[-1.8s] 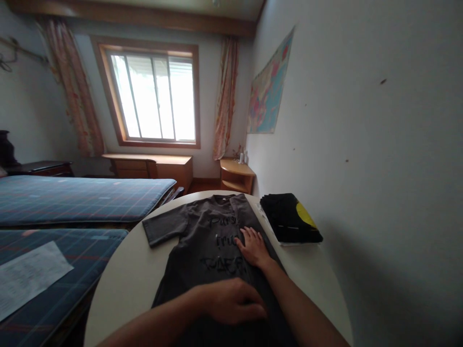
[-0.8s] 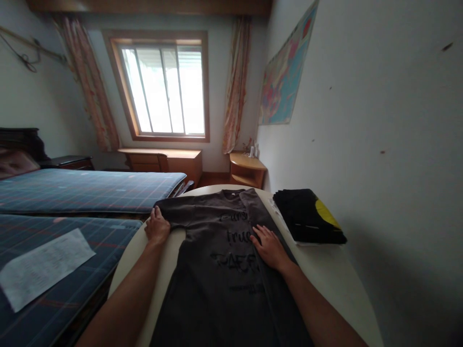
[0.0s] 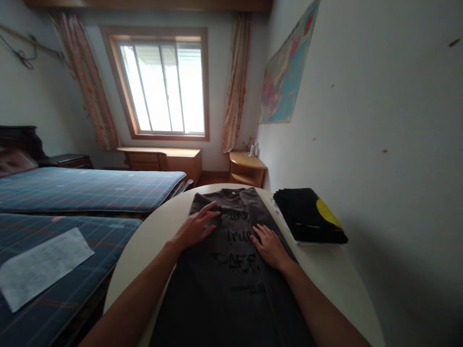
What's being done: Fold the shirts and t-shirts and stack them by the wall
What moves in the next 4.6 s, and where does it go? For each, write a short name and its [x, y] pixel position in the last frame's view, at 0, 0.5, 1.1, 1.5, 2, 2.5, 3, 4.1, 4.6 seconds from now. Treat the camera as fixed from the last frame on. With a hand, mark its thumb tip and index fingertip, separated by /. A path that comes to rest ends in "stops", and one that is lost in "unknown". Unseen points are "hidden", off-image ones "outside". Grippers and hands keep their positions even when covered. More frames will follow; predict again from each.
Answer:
dark grey t-shirt: [231, 256] [229, 252] [229, 248] [229, 247] [229, 242] [227, 238] [228, 239] [244, 242] [248, 250]
left hand: [211, 224]/[217, 213] [196, 225]/[200, 219] [188, 227]/[192, 216] [191, 223]/[196, 220] [192, 221]/[194, 217] [191, 220]/[193, 217] [193, 219]/[191, 216] [224, 236]/[229, 225] [240, 263]/[240, 236]
right hand: [252, 237]/[253, 228] [233, 225]/[233, 216] [229, 210]/[229, 207] [222, 207]/[225, 203] [212, 202]/[215, 199] [207, 202]/[205, 195] [199, 202]/[202, 203] [232, 199]/[229, 194] [237, 230]/[237, 221]

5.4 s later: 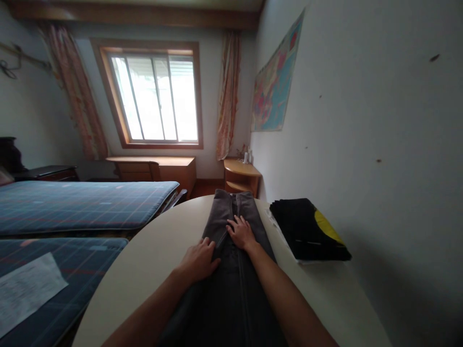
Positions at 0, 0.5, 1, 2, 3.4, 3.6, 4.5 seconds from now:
dark grey t-shirt: [230, 255] [235, 258] [235, 259] [236, 261] stops
left hand: [218, 261]/[216, 252] [216, 307]/[225, 276] [213, 300]/[229, 298] [223, 299]/[226, 289] outside/[260, 328] outside/[268, 323] [252, 341]/[261, 298]
right hand: [227, 227]/[228, 221] [240, 280]/[233, 262] [239, 299]/[233, 293] [234, 302]/[239, 301] [232, 248]/[230, 237] [242, 269]/[236, 253] [231, 232]/[230, 228]

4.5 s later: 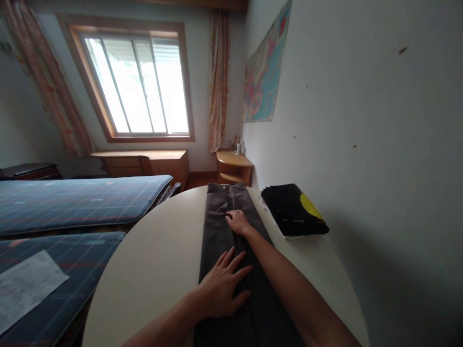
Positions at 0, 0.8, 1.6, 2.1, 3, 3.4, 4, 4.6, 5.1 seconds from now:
dark grey t-shirt: [231, 243] [238, 251] [240, 262] [240, 259] [238, 240] [235, 235] [235, 240] [238, 289] [237, 281]
left hand: [247, 300]/[254, 268] [235, 287]/[240, 280] outside [197, 343]/[208, 340] [209, 225]/[210, 220] [218, 266]/[225, 246] [218, 290]/[217, 287] [215, 324]/[218, 313] [206, 295]/[209, 279]
right hand: [226, 217]/[225, 214] [245, 276]/[240, 253] outside [303, 341]/[280, 341] [264, 223]/[256, 218] [252, 254]/[246, 241] [266, 291]/[261, 289] [268, 335]/[262, 326] [264, 288]/[264, 278]

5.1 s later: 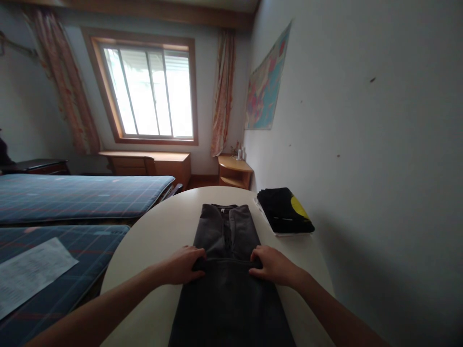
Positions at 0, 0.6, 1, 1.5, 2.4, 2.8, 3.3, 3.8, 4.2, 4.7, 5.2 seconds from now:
dark grey t-shirt: [229, 267] [229, 266] [228, 241] [228, 247] [228, 267] [230, 265] [231, 267] stops
left hand: [202, 275]/[205, 264] [206, 231]/[208, 227] [210, 189]/[209, 186] [214, 213]/[211, 204] [204, 224]/[200, 215] [203, 215]/[202, 209] [220, 231]/[223, 218] [218, 231]/[216, 221] [216, 231]/[220, 222] [220, 244]/[226, 231] [215, 272]/[222, 251]
right hand: [252, 272]/[253, 265] [254, 233]/[250, 231] [248, 189]/[244, 186] [234, 212]/[236, 205] [247, 225]/[249, 218] [255, 219]/[251, 214] [229, 242]/[225, 228] [246, 228]/[247, 221] [232, 245]/[229, 231] [231, 273]/[225, 249] [235, 315]/[225, 275]

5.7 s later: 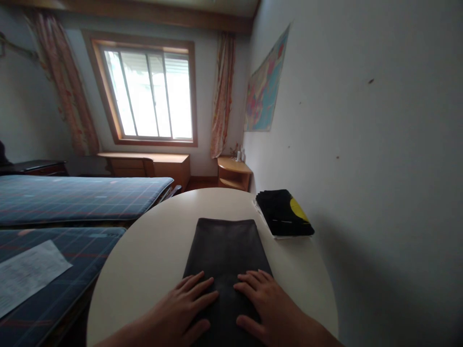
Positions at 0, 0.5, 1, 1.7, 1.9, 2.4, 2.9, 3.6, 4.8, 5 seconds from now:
dark grey t-shirt: [228, 272] [228, 272] [228, 272] [228, 272] [228, 272] [228, 272] [228, 271] [228, 253] [228, 270] [229, 269]
left hand: [207, 321]/[223, 290] [207, 284]/[211, 258] [225, 232]/[222, 222] [219, 248]/[215, 230] [219, 258]/[221, 241] [200, 241]/[197, 228] [201, 229]/[200, 227] [204, 208]/[201, 206] [198, 306]/[214, 251] [233, 297]/[235, 243]
right hand: [237, 320]/[231, 286] [239, 292]/[238, 264] [227, 229]/[230, 221] [232, 236]/[240, 225] [223, 256]/[227, 241] [244, 255]/[249, 241] [256, 232]/[253, 226] [255, 206]/[254, 203] [269, 267]/[270, 262] [268, 267]/[269, 260]

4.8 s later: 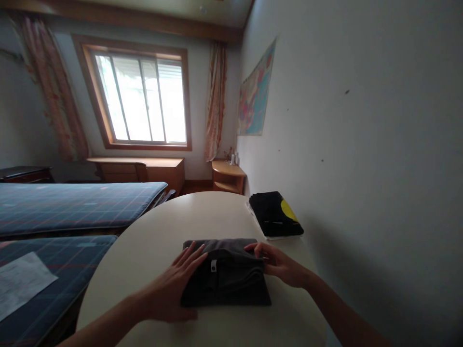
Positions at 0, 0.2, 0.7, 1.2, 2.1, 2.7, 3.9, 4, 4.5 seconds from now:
left hand: [192, 311]/[207, 254] [226, 299]/[228, 246] [231, 250]/[231, 245] [227, 245]/[227, 241] [248, 301]/[247, 285] [174, 291]/[195, 276] [218, 269]/[212, 244] [218, 270]/[212, 244] [214, 285]/[212, 248]
right hand: [259, 267]/[261, 262] [258, 267]/[260, 261] [247, 251]/[254, 230] [251, 248]/[249, 239] [249, 258]/[244, 249] [255, 290]/[237, 276] [223, 272]/[231, 245] [222, 274]/[230, 245] unknown

